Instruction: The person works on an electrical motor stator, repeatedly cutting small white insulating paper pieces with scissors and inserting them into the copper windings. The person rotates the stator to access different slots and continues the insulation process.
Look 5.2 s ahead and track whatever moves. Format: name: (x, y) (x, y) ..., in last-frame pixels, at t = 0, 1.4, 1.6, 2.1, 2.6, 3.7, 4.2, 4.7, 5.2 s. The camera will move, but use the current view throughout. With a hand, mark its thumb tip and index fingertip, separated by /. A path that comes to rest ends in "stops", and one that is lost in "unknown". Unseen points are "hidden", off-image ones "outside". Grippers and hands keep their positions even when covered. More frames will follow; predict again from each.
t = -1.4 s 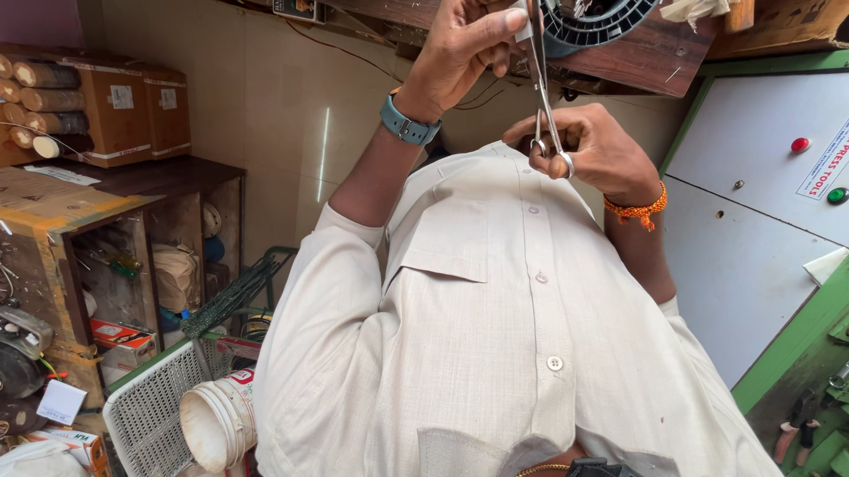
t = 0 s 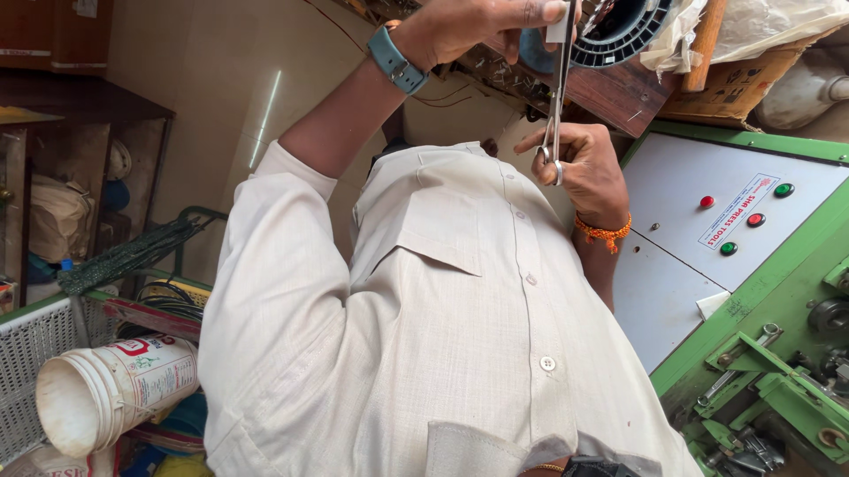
steel scissors: (561, 73) (729, 85) (681, 68) (597, 66) (593, 72) (709, 77) (739, 72) (627, 71) (616, 59)
small white insulating paper piece: (558, 23) (587, 75) (582, 62) (581, 26) (579, 29) (582, 80) (579, 69) (576, 32) (567, 16)
left hand: (553, 19)/(556, 32) (575, 74)/(587, 61) (577, 57)/(585, 50) (579, 19)/(583, 6) (579, 23)/(567, 21) (590, 85)/(608, 69) (575, 64)/(595, 22) (576, 24)/(598, 8) (559, 9)/outside
right hand: (524, 175)/(522, 151) (588, 86)/(616, 70) (566, 92)/(585, 62) (532, 164)/(514, 117) (522, 162)/(518, 123) (594, 105)/(613, 70) (600, 104)/(601, 78) (565, 195)/(510, 140) (526, 164)/(512, 132)

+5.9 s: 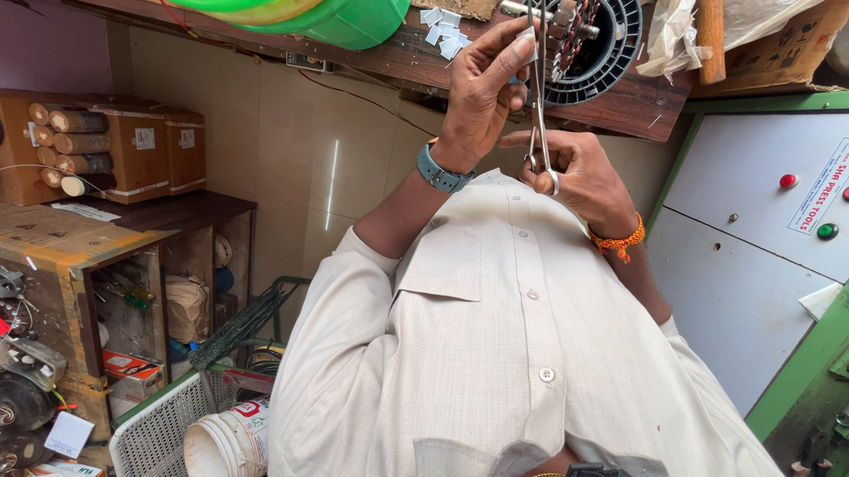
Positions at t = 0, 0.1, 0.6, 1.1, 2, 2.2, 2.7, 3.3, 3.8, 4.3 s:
steel scissors: (539, 90) (537, 98) (490, 140) (608, 120) outside stops
small white insulating paper piece: (528, 45) (529, 46) (536, 63) (497, 42) (530, 124) (543, 133) (543, 121) (527, 83) (555, 109) (544, 127)
left hand: (522, 49)/(536, 21) (523, 48)/(537, 22) (524, 57)/(533, 63) (489, 41)/(500, 36) (525, 123)/(522, 112) (532, 131)/(534, 116) (536, 124)/(537, 116) (520, 86)/(510, 88) (547, 117)/(555, 93) (550, 131)/(528, 129)
right hand: (518, 181)/(508, 148) (519, 182)/(507, 149) (527, 198)/(523, 170) (602, 137)/(634, 103) (609, 86)/(606, 81) (554, 139)/(555, 125) (542, 130)/(547, 121) (533, 81)/(544, 69) (561, 93)/(564, 95) (556, 132)/(558, 119)

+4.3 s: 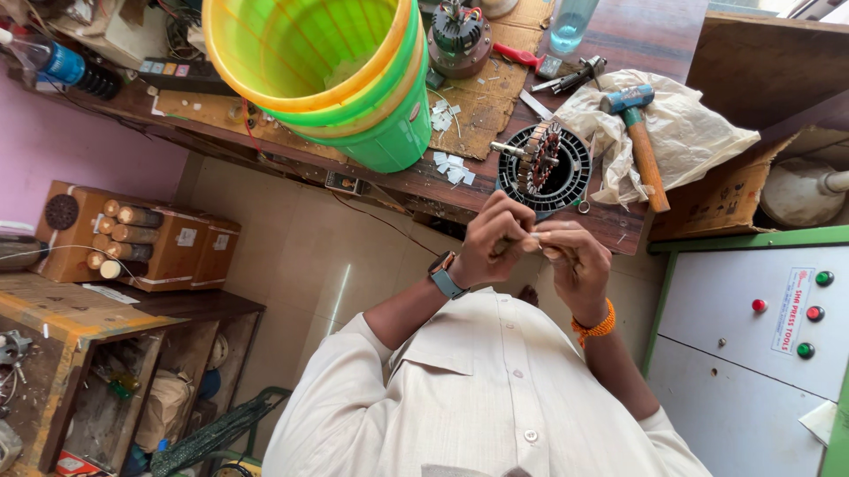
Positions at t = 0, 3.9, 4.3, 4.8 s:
copper-wound motor stator with shaft: (539, 158) (537, 181) (523, 158) (480, 133)
left hand: (538, 241)/(520, 239) (552, 188)/(543, 178) (555, 166)/(528, 149) (487, 141)/(468, 127)

